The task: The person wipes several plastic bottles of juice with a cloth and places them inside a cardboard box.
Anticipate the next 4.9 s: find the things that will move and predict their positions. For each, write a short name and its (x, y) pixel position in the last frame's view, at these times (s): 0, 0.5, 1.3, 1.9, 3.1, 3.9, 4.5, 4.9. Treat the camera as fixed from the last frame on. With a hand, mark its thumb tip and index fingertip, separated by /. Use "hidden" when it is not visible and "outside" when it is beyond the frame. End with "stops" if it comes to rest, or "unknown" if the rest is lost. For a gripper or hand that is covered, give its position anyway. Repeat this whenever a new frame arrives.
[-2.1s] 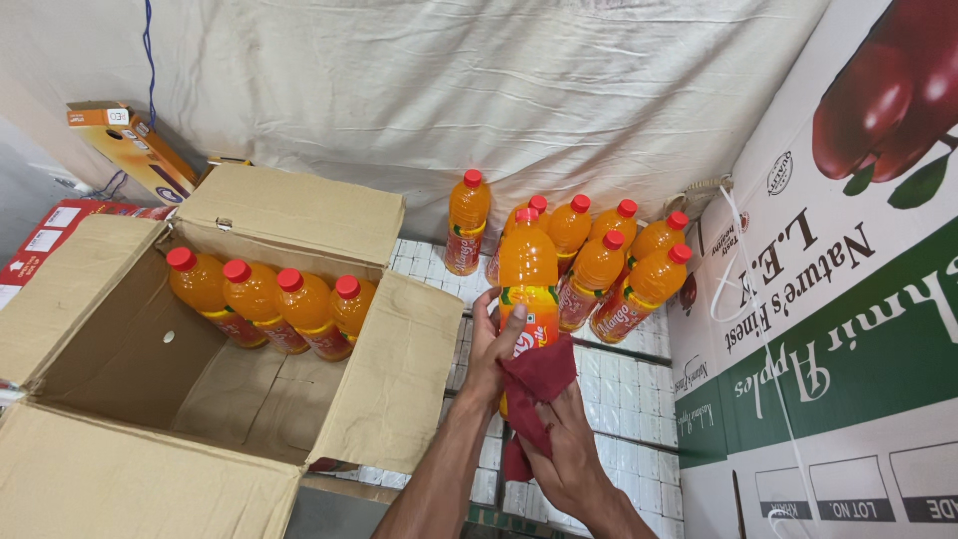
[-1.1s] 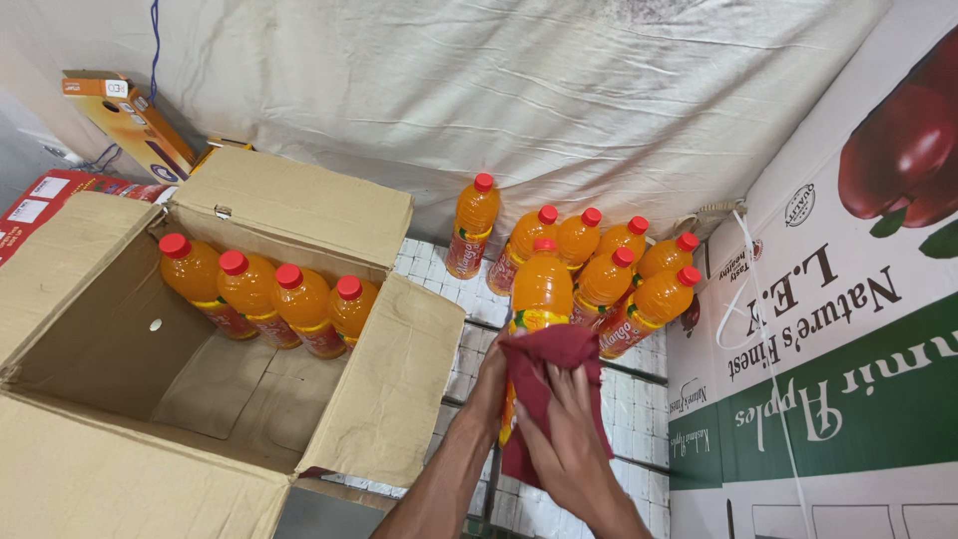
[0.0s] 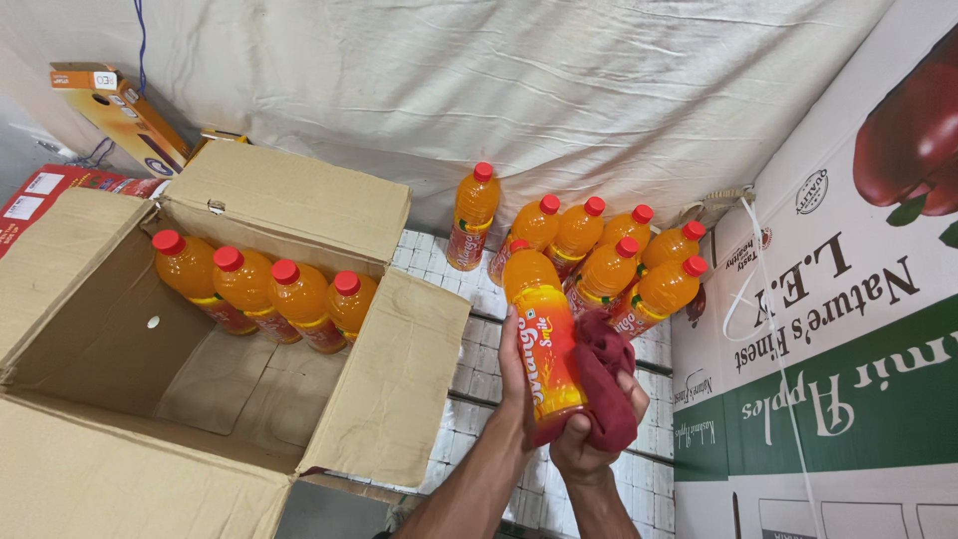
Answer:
maroon cloth: (602, 382) (574, 399) (556, 414) stops
mango juice bottle: (543, 332) (529, 315) (495, 296) (125, 259) (173, 325) stops
left hand: (513, 305)/(573, 312) (496, 293)/(531, 292) (487, 311)/(476, 231) outside (117, 346)/(106, 282) (142, 307)/(158, 243) (442, 284)/(453, 241) (479, 236)/(468, 200)
right hand: (581, 422)/(612, 379) (555, 397)/(587, 352) (485, 309)/(531, 230) (71, 303)/(118, 198) (146, 350)/(188, 317) (182, 313)/(197, 288) (482, 279)/(496, 239) (492, 231)/(503, 196)

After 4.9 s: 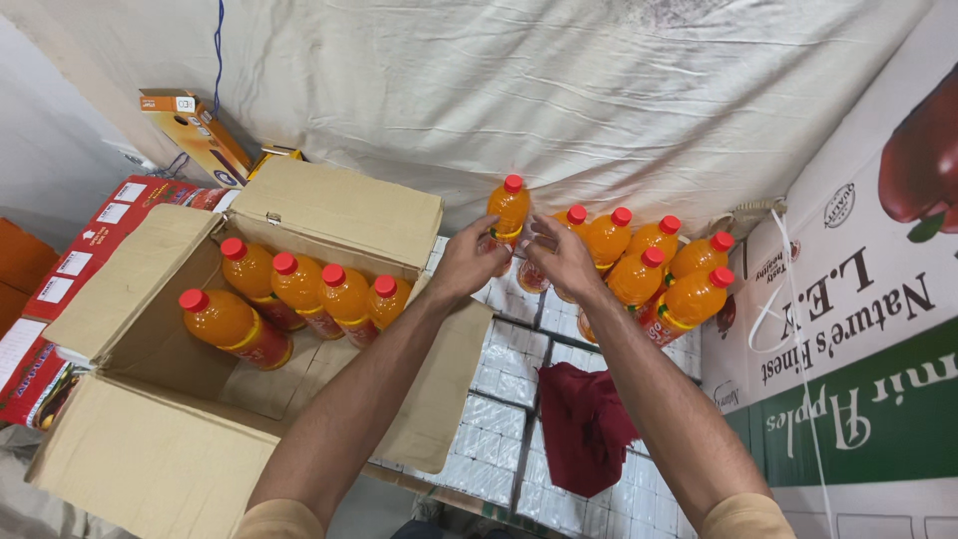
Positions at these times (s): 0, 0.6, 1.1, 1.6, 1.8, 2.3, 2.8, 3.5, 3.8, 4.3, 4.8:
maroon cloth: (584, 427) (584, 427) (584, 427) (584, 427) (584, 427) (618, 393) (579, 366) (591, 362) (603, 344) (637, 349) (591, 393)
mango juice bottle: (506, 222) (504, 228) (524, 258) (572, 306) (565, 331) (550, 368) (545, 394) (558, 387) (550, 379) (588, 430) (567, 345)
left hand: (510, 252)/(501, 218) (509, 235)/(486, 208) (536, 273)/(517, 212) (598, 336)/(570, 289) (587, 361)/(553, 316) (579, 387)/(554, 355) (584, 401)/(564, 358) (580, 397)/(563, 355) (592, 395)/(567, 346) (623, 407)/(618, 417) (576, 318)/(583, 330)
right hand: (523, 247)/(534, 214) (504, 212)/(505, 182) (514, 240)/(516, 217) (606, 260)/(610, 240) (618, 352)/(612, 342) (633, 382)/(619, 383) (570, 331)/(578, 307) (566, 343)/(629, 313) (600, 307)/(610, 302) (638, 327)/(631, 318) (581, 398)/(579, 339)

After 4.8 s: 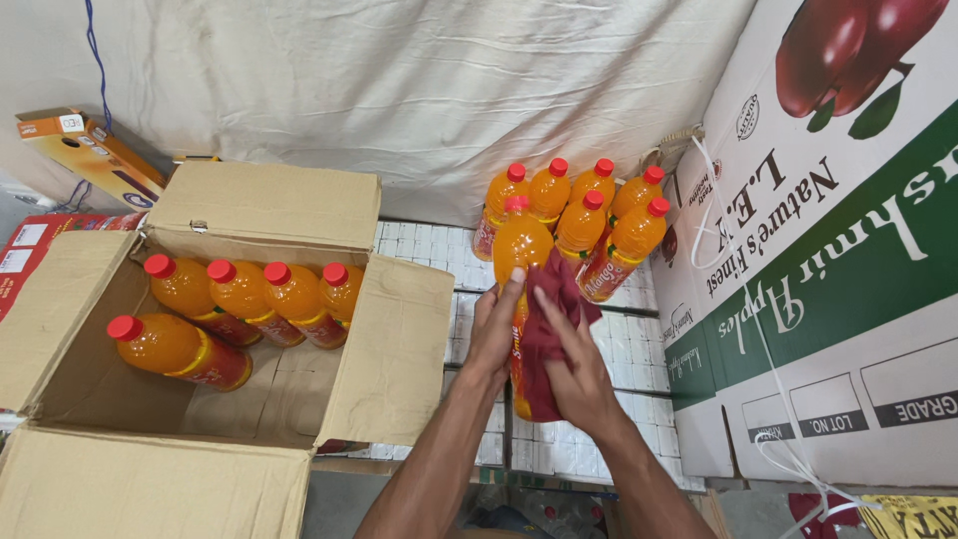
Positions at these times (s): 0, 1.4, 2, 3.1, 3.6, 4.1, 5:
maroon cloth: (549, 332) (536, 384) (519, 304) (535, 286) (542, 396) (529, 395) (529, 395)
mango juice bottle: (524, 299) (518, 302) (532, 354) (537, 346) (501, 287) (521, 312) (522, 343)
left hand: (523, 264)/(533, 278) (488, 275)/(512, 284) (495, 281)/(534, 268) (500, 269)/(542, 257) (463, 251)/(503, 240) (509, 261)/(518, 267) (529, 303)/(523, 296)
right hand: (542, 340)/(529, 285) (520, 392)/(555, 328) (508, 257)/(511, 210) (532, 240)/(547, 186) (567, 361)/(560, 336) (567, 341)/(568, 315) (581, 351)/(579, 356)

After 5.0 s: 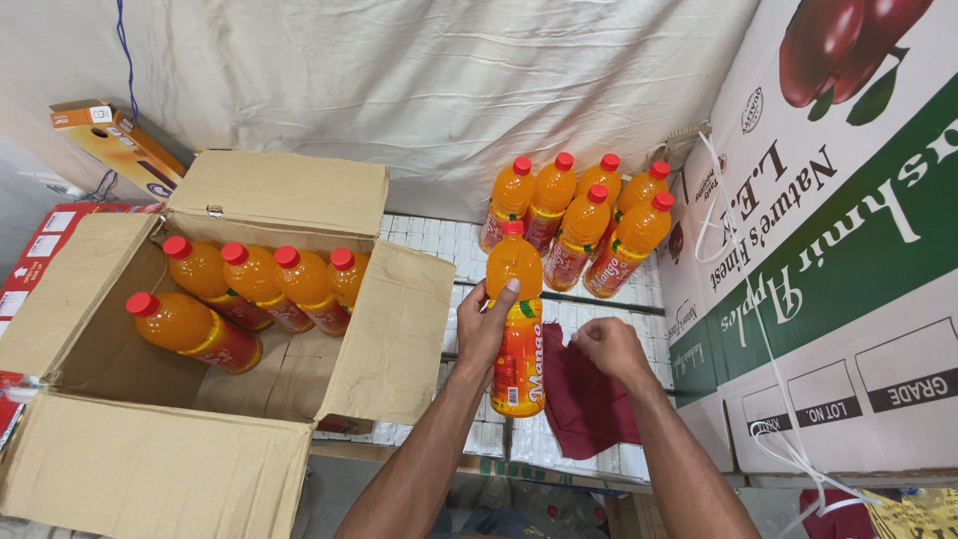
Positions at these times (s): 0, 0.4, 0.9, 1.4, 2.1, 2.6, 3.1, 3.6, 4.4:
maroon cloth: (585, 401) (585, 401) (585, 401) (585, 401) (585, 401) (585, 401) (585, 401) (585, 401) (575, 329)
mango juice bottle: (515, 320) (531, 319) (438, 215) (173, 275) (230, 325) (234, 329) (242, 328) (250, 328) (250, 328)
left hand: (522, 280)/(518, 276) (534, 273)/(536, 275) (404, 196)/(397, 153) (128, 269)/(110, 216) (186, 347)/(179, 295) (189, 348)/(187, 287) (215, 297)/(235, 245) (468, 273)/(480, 243) (592, 241)/(558, 203)
right hand: (578, 337)/(577, 343) (560, 282)/(550, 275) (450, 195)/(455, 154) (91, 269)/(134, 202) (182, 352)/(216, 290) (210, 349)/(238, 289) (260, 291)/(262, 255) (507, 292)/(501, 271) (583, 302)/(587, 289)

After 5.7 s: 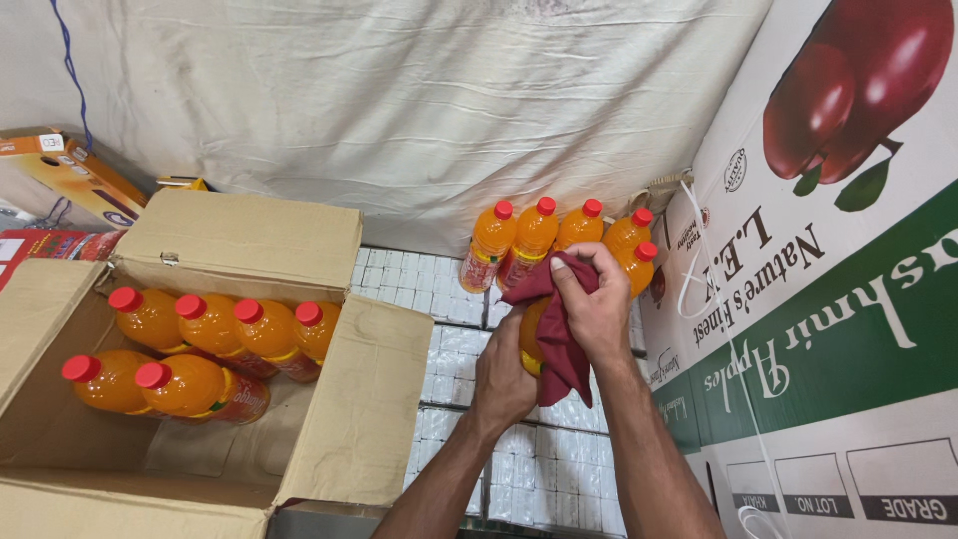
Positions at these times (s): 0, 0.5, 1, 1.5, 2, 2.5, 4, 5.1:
maroon cloth: (558, 322) (588, 367) (553, 334) (579, 313) (525, 307) (538, 327) (556, 357) (578, 356)
mango juice bottle: (534, 341) (542, 433) (530, 365) (554, 398) (535, 396) (514, 364) (498, 354) (493, 335)
left hand: (556, 361)/(532, 310) (537, 435)/(587, 408) (549, 383)/(533, 340) (571, 402)/(582, 354) (531, 322)/(556, 318) (454, 296)/(531, 293) (434, 303)/(487, 288) (447, 301)/(510, 314)
right hand: (553, 262)/(558, 255) (579, 318)/(564, 304) (542, 292)/(551, 254) (589, 308)/(554, 276) (513, 317)/(505, 276) (535, 344)/(537, 305) (543, 342)/(522, 338) (568, 381)/(568, 359)

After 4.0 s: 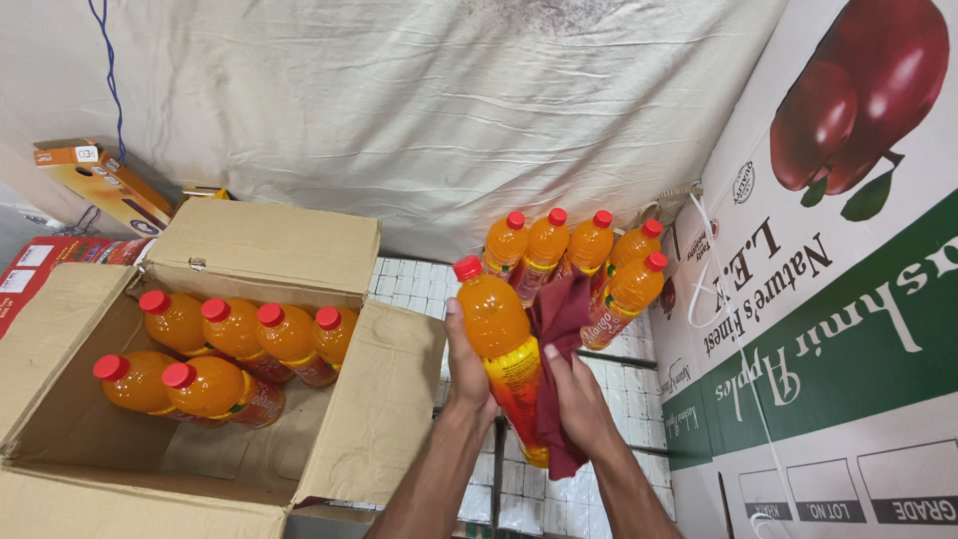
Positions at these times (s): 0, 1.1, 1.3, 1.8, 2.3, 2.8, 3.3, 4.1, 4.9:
maroon cloth: (563, 359) (585, 358) (553, 363) (576, 345) (492, 404) (550, 447) stops
mango juice bottle: (506, 356) (502, 340) (507, 340) (540, 412) (505, 327) (504, 348) (510, 380) (139, 384) (229, 397)
left hand: (446, 304)/(497, 291) (457, 302)/(519, 316) (482, 307)/(543, 302) (523, 379)/(579, 405) (476, 322)/(518, 320) (467, 318)/(524, 331) (483, 341)/(526, 340) (44, 346)/(101, 299) (236, 384)/(225, 367)
right hand: (550, 344)/(530, 341) (575, 382)/(575, 362) (542, 335)/(531, 310) (550, 273)/(548, 295) (497, 438)/(484, 383) (539, 413)/(541, 387) (522, 292)/(519, 263) (110, 414)/(123, 305) (238, 414)/(237, 363)

